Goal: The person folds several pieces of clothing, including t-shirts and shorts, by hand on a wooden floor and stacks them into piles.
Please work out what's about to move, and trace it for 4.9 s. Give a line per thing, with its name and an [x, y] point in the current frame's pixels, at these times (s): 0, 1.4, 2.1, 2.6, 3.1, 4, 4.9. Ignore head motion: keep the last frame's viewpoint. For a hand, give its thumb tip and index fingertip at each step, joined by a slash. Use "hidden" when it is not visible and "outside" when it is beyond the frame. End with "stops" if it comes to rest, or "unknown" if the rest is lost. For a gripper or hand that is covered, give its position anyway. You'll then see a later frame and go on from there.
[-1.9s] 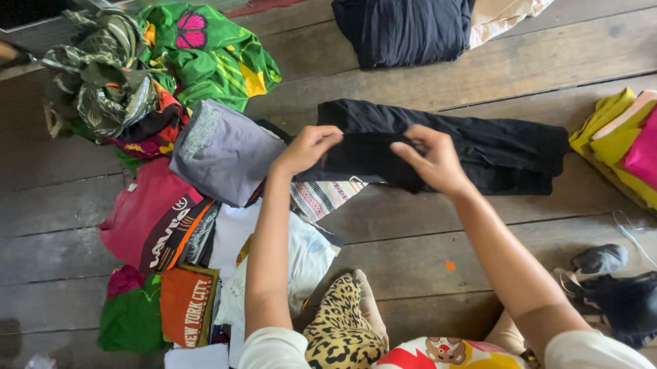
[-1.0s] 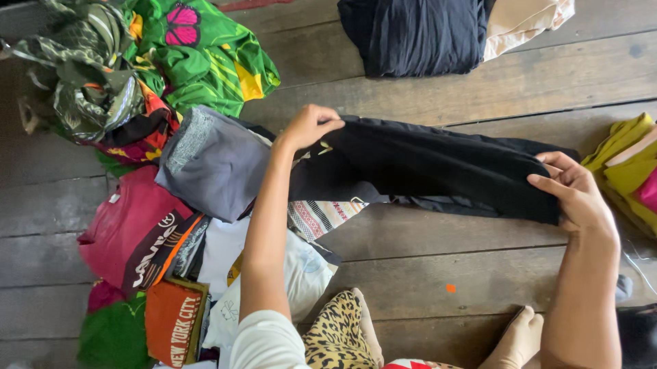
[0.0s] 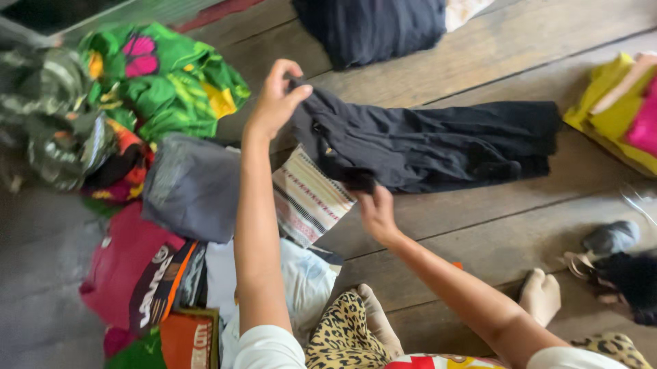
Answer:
black pants: [421, 144] [467, 173] [439, 131] [85, 235] [151, 263] [128, 272] [128, 272]
folded dark navy garment: [372, 29] [372, 29] [372, 29] [372, 29] [372, 29] [372, 29] [261, 75]
left hand: [308, 92]/[298, 78] [424, 162]/[420, 158] [394, 163]/[383, 154] [92, 291]/[96, 282] [149, 293]/[142, 305] [324, 184]/[286, 149] [266, 167]/[297, 153]
right hand: [358, 191]/[351, 184] [501, 189]/[490, 184] [466, 152]/[475, 132] [146, 212]/[138, 190] [185, 231]/[186, 218] [407, 6]/[411, 17] [309, 80]/[288, 63]

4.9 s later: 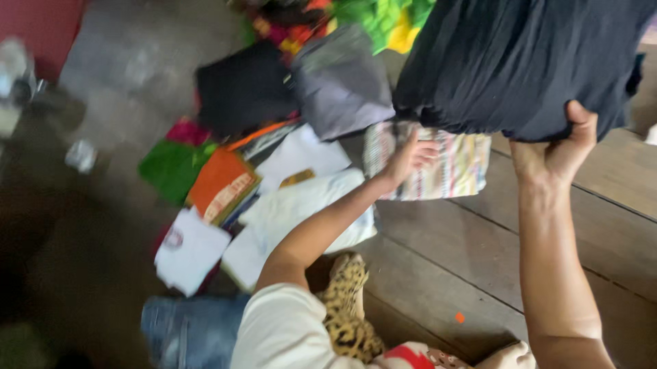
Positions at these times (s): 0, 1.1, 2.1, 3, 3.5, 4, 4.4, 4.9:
folded dark navy garment: [518, 64] [289, 182] [263, 179] [318, 200] [364, 226] [377, 204] [390, 183] [410, 150]
pale blue printed shirt: [308, 215] [308, 215] [335, 227] [400, 137] [304, 195] [314, 206] [376, 159] [376, 159]
left hand: [412, 132]/[437, 145] [243, 244]/[229, 212] [214, 219]/[224, 219] [290, 226]/[291, 224] [286, 218]/[286, 212] [297, 216]/[271, 192] [318, 207]/[291, 179] [424, 215]/[413, 174]
right hand: [573, 107]/[553, 76] [338, 227]/[349, 186] [347, 221]/[347, 210] [442, 134]/[437, 103] [341, 188]/[341, 181] [349, 209]/[365, 193] [390, 192]/[398, 176] [474, 163]/[501, 157]

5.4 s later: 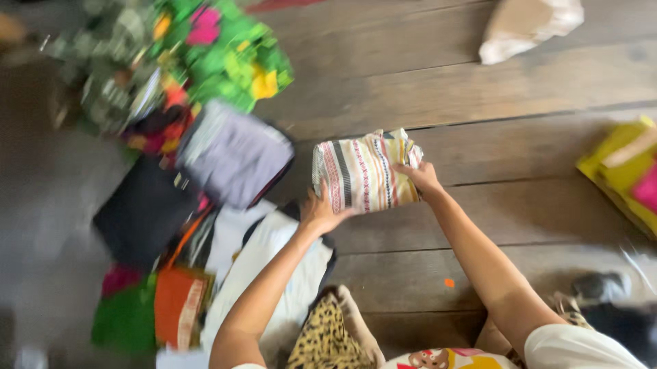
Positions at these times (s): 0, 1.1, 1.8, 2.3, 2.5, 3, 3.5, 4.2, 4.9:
folded striped patterned clothes: [366, 172] [628, 84] [584, 108] stops
beige underwear: [528, 26] [528, 26] [528, 26] [487, 6] [441, 42] [412, 203] [407, 112] [399, 159] [401, 167]
left hand: [352, 206]/[320, 173] [447, 139]/[452, 103] [436, 114]/[426, 89] [427, 113]/[418, 85] [424, 111]/[414, 77] [393, 207]/[393, 185] [360, 172]/[362, 164] [378, 203]/[377, 191] [396, 203]/[395, 195]
right hand: [397, 169]/[400, 167] [550, 141]/[554, 108] [455, 49]/[455, 36] [440, 68]/[446, 45] [437, 105]/[429, 100] [458, 189]/[445, 160] [489, 165]/[483, 156] [428, 205]/[424, 189] [424, 206]/[419, 198]

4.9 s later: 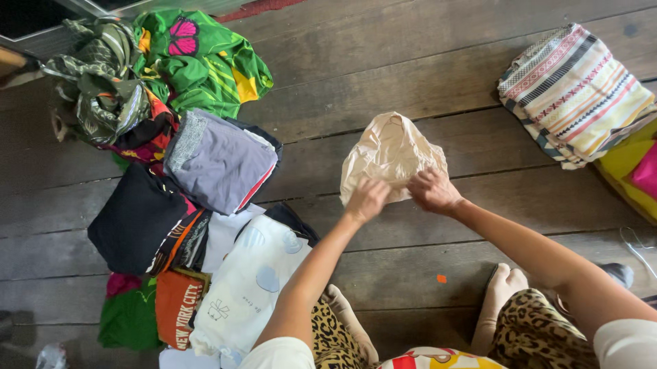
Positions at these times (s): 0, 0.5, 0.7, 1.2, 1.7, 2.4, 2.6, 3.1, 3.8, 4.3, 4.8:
beige underwear: [393, 157] [396, 156] [388, 142] [367, 84] [375, 128] [384, 113] [392, 106] [397, 84] [379, 92] [375, 87] [359, 94]
left hand: [386, 192]/[385, 184] [396, 161]/[392, 145] [391, 142]/[384, 129] [364, 115]/[350, 88] [352, 142]/[361, 113] [354, 115]/[368, 98] [373, 113]/[364, 101] [377, 124]/[365, 111] [361, 116]/[352, 93] [355, 110]/[348, 102] [345, 109]/[321, 93]
right hand: [414, 194]/[409, 185] [406, 160]/[404, 150] [423, 139]/[392, 137] [388, 133]/[379, 141] [396, 162]/[385, 96] [374, 133]/[385, 93] [380, 120]/[385, 93] [389, 98]/[394, 72] [375, 134]/[373, 84] [362, 124]/[376, 89] [355, 134]/[371, 93]

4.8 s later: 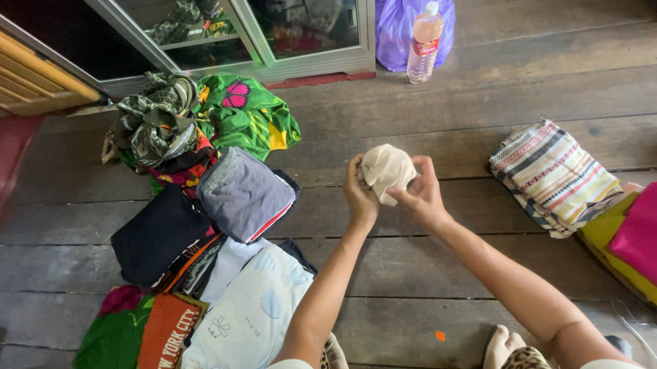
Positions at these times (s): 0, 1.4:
beige underwear: [387, 170] outside
left hand: [382, 171]/[366, 156] outside
right hand: [390, 188]/[405, 160] outside

